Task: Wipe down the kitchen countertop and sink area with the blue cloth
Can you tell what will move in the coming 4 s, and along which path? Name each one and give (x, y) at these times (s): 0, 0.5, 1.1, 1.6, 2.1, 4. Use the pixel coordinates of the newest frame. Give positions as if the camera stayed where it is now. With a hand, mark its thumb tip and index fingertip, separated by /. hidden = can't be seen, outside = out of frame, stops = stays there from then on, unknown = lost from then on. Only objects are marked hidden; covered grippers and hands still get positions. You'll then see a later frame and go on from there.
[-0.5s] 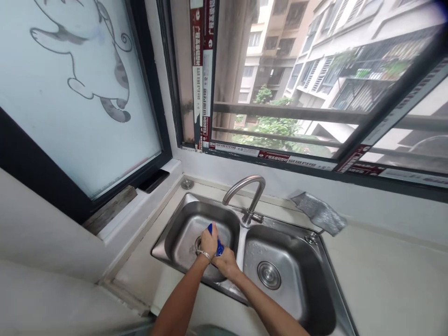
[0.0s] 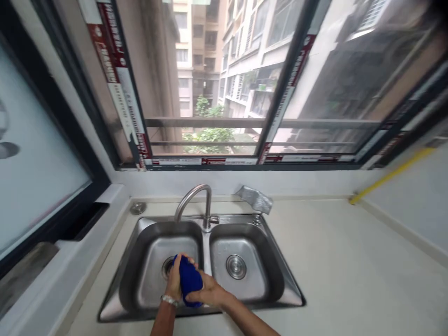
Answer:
blue cloth: (190, 281) (282, 275) (354, 258) outside (372, 309) (358, 284)
left hand: (185, 250)/(188, 257) (262, 266)/(261, 264) (340, 249)/(332, 245) (417, 294)/(387, 258) (351, 269)/(361, 280) (350, 293)/(330, 290)
right hand: (185, 300)/(189, 280) (304, 275)/(287, 256) (401, 269)/(378, 258) outside (385, 281)/(374, 301) (414, 328)/(394, 316)

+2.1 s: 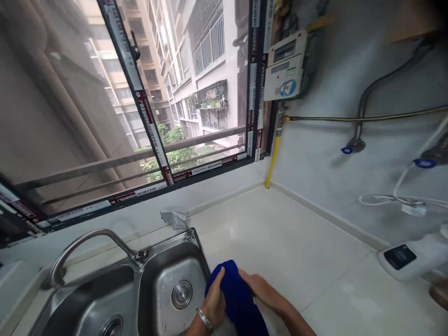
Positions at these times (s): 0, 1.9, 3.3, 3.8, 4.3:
blue cloth: (238, 301) (251, 274) (247, 258) (240, 237) (251, 301)
left hand: (226, 268)/(239, 274) (235, 289)/(227, 293) outside/(165, 317) unknown
right hand: (241, 270)/(242, 291) (289, 294)/(284, 289) (234, 268)/(231, 254) (229, 245)/(228, 235) (246, 325)/(235, 304)

